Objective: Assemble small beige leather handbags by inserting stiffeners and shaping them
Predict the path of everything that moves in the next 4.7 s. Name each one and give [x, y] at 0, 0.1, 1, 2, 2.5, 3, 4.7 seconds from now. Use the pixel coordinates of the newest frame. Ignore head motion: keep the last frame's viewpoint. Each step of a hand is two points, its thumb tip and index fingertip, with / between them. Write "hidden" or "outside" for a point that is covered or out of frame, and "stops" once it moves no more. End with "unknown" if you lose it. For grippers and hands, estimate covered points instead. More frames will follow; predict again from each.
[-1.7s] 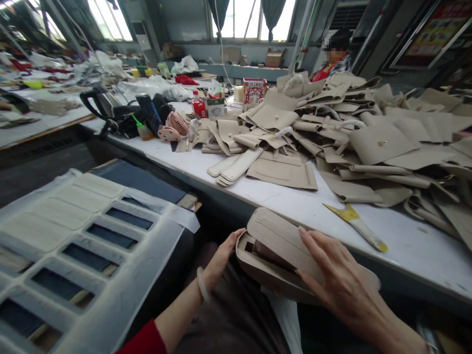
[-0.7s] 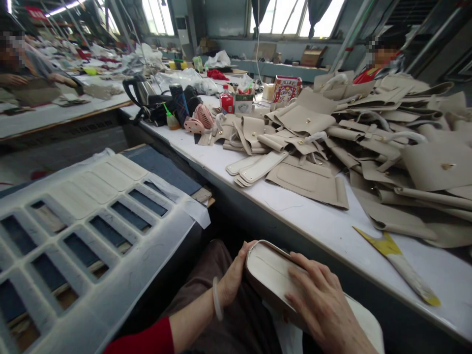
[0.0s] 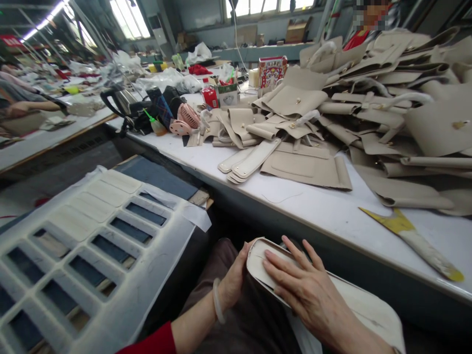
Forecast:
beige leather handbag: [317, 307] [319, 306] [321, 303] [322, 305] [312, 296] [317, 297] [311, 292]
left hand: [247, 242]/[267, 241] [247, 242]/[267, 241] [256, 246]/[270, 243] [257, 234]/[268, 236] outside/[397, 346] outside/[403, 349] outside/[387, 343]
right hand: [278, 284]/[263, 265] [278, 282]/[263, 263] [281, 281]/[263, 263] [286, 287]/[270, 258] [392, 297]/[365, 299] [375, 300]/[333, 277] [406, 301]/[376, 292]

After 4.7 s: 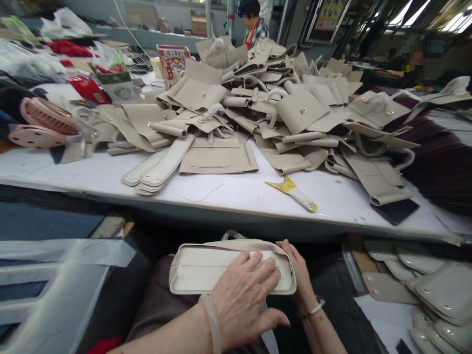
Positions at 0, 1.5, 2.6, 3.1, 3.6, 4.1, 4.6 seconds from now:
beige leather handbag: [233, 271] [232, 273] [226, 279] [222, 280] [223, 279] [225, 279] [224, 275]
cream oblong stiffener panel: [233, 269] [232, 271] [226, 276] [223, 276] [223, 275] [226, 274] [225, 270]
left hand: [299, 330]/[280, 279] [293, 338]/[277, 286] [288, 257]/[288, 261] [284, 257]/[289, 264] [278, 253]/[288, 260] [281, 253]/[286, 260] [260, 250]/[275, 242]
right hand: [291, 240]/[280, 242] [268, 237]/[273, 247] [288, 273]/[281, 269] [290, 280]/[280, 276] [286, 273]/[279, 269] [287, 259]/[273, 263] [275, 251]/[267, 250]

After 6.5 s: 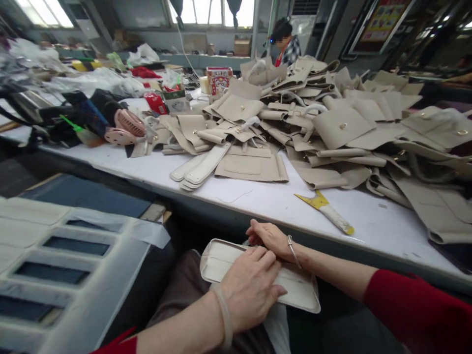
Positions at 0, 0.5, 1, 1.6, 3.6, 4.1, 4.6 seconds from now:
left hand: [290, 294]/[283, 276] [228, 244]/[225, 252] [233, 248]/[233, 254] [231, 251]/[229, 249] [284, 294]/[275, 299] [284, 296]/[275, 300] [265, 296]/[262, 300]
right hand: [253, 218]/[248, 236] [237, 238]/[232, 238] [226, 247]/[217, 241] [245, 253]/[239, 242] unknown

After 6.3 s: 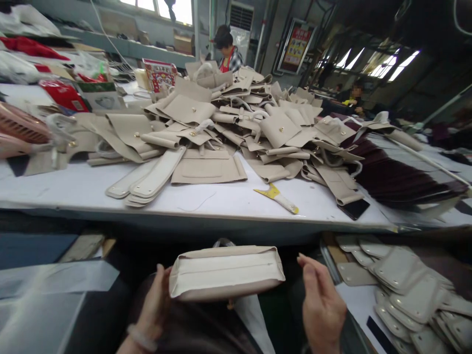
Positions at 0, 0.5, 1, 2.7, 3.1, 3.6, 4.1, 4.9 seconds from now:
beige leather handbag: [227, 278] [231, 276] [236, 280] [228, 276] [226, 278] [224, 275] [218, 275] [232, 279]
cream oblong stiffener panel: [227, 271] [231, 271] [236, 275] [228, 270] [226, 273] [223, 270] [217, 270] [233, 273]
yellow forked scraper tool with taped handle: [278, 198] [278, 198] [278, 198] [289, 294] [298, 324] [288, 318] [265, 307] [270, 256]
left hand: [169, 260]/[182, 260] [272, 241]/[259, 256] [274, 249]/[265, 264] [295, 278]/[285, 280] [281, 281]/[290, 282] [284, 279]/[294, 267] [287, 268]/[291, 246] [278, 250]/[272, 260]

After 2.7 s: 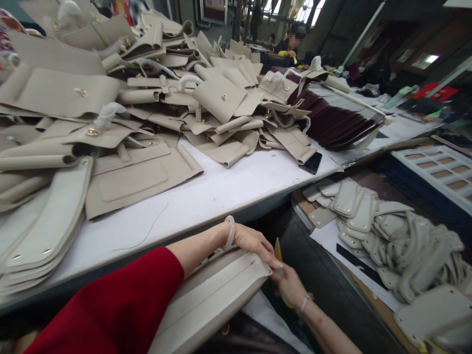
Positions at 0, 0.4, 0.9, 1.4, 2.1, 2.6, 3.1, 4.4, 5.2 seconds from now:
beige leather handbag: [210, 308] [210, 307] [207, 303] [199, 310] [216, 308] [217, 308] [218, 310] [222, 301] [218, 304]
cream oblong stiffener panel: [208, 300] [208, 300] [205, 298] [197, 304] [216, 300] [216, 301] [217, 303] [220, 296] [213, 296]
yellow forked scraper tool with taped handle: [279, 267] [294, 300] [284, 299] [261, 303] [254, 244] hidden hidden [266, 234] [251, 248]
left hand: [281, 272]/[272, 272] [269, 278]/[278, 266] [271, 274]/[277, 247] [271, 263]/[269, 227] [258, 247]/[255, 254] [255, 247]/[256, 250] [256, 250]/[255, 257] [255, 248]/[247, 248] [141, 298]/[162, 302]
right hand: [274, 268]/[273, 267] [286, 285]/[289, 297] [271, 279]/[272, 294] [255, 271]/[250, 297] [238, 240]/[234, 257] unknown

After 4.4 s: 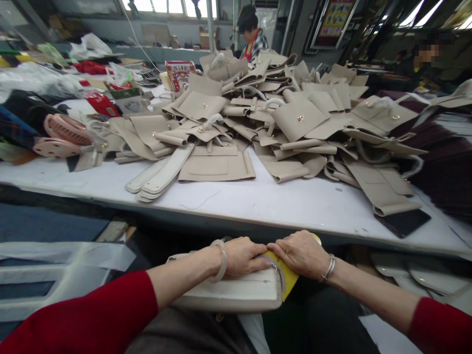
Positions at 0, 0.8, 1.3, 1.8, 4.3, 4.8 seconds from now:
yellow forked scraper tool with taped handle: [291, 264] [268, 267] [190, 247] [181, 245] [137, 337] [140, 332]
left hand: [272, 266]/[265, 263] [182, 241]/[189, 255] unknown
right hand: [270, 246]/[284, 256] [257, 245]/[260, 252] [172, 236]/[196, 241] [154, 247]/[181, 242] [148, 298]/[147, 304] [148, 288]/[144, 302]

